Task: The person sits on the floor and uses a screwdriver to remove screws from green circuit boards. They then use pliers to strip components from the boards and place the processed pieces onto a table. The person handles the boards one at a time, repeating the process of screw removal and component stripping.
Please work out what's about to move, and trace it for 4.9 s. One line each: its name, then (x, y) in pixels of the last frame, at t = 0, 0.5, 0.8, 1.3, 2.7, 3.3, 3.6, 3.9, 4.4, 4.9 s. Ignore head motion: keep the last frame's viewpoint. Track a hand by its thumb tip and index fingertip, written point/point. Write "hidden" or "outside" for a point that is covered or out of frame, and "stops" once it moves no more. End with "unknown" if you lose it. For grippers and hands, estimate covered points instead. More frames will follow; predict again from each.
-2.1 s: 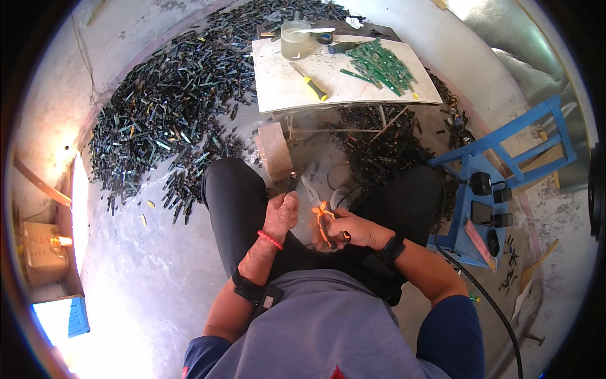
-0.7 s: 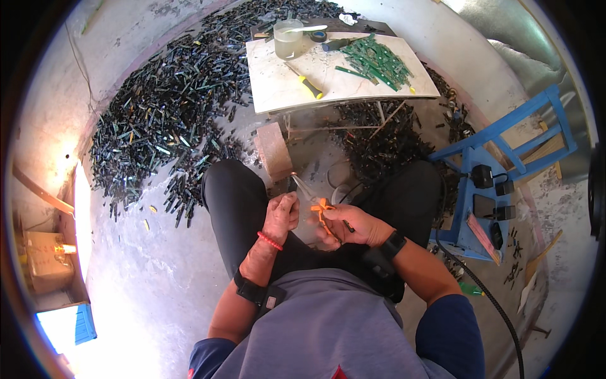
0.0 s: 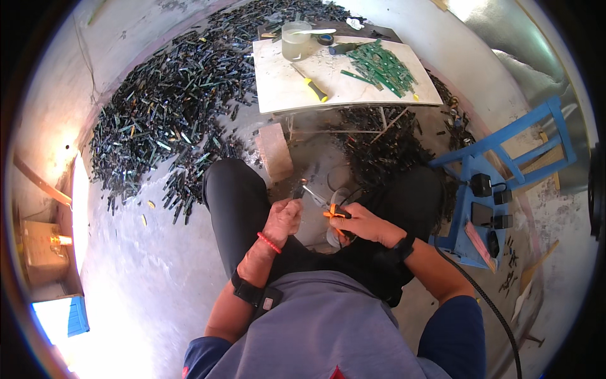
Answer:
right hand: (333, 220)/(333, 223) (334, 222)/(324, 232) (334, 219)/(323, 232) (333, 221)/(324, 235) (330, 215)/(322, 234) (333, 219)/(338, 223) (336, 219)/(342, 223) (328, 221)/(327, 234) (329, 220)/(322, 236) (328, 219)/(321, 236)

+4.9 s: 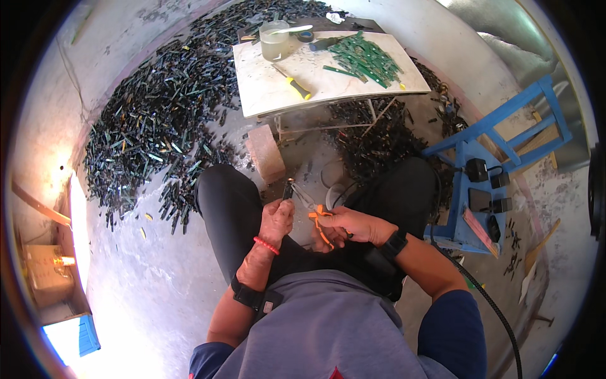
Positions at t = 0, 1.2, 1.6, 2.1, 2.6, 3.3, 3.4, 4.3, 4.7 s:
orange-handled needle-nose pliers: (316, 211) (331, 198) (326, 202) (328, 205) (322, 208) (321, 209) (320, 208) (321, 206) (324, 205)
right hand: (321, 218)/(316, 235) (340, 206)/(348, 202) (331, 211)/(337, 212) (331, 214)/(329, 223) (325, 218)/(324, 229) (324, 216)/(323, 230) (324, 216)/(323, 231) (325, 212)/(325, 229) (331, 214)/(334, 217)

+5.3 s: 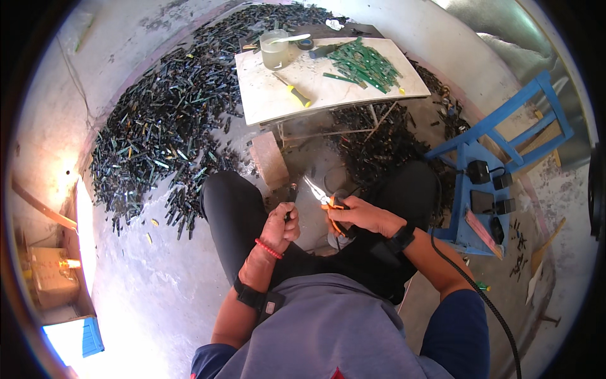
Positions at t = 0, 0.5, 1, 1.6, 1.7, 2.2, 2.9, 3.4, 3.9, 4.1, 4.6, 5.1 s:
orange-handled needle-nose pliers: (329, 204) (325, 213) (324, 211) (318, 220) (316, 221) (327, 207) (323, 200) (318, 202) (322, 199) (320, 200) (318, 213) (314, 217)
right hand: (330, 214)/(332, 227) (328, 222)/(329, 233) (328, 218)/(330, 231) (330, 219)/(321, 241) (327, 220)/(317, 239) (333, 221)/(335, 205) (335, 215)/(337, 191) (328, 216)/(332, 192) (336, 205)/(336, 196) (334, 209)/(336, 199) (318, 227)/(323, 234) (318, 228)/(310, 241)

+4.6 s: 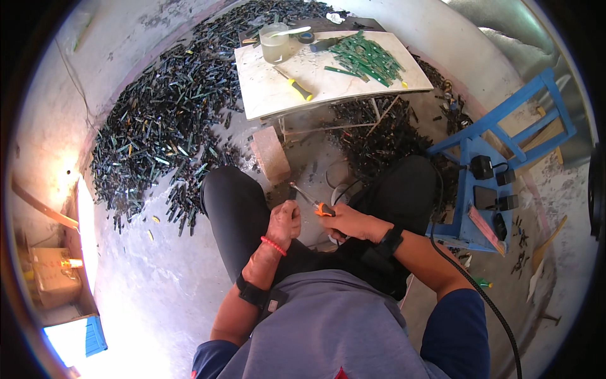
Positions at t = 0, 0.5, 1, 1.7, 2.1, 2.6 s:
right hand: (321, 223)/(326, 230) (320, 224)/(312, 237) (321, 222)/(309, 239) (326, 223)/(315, 240) (325, 223)/(324, 236) (325, 229)/(325, 241)

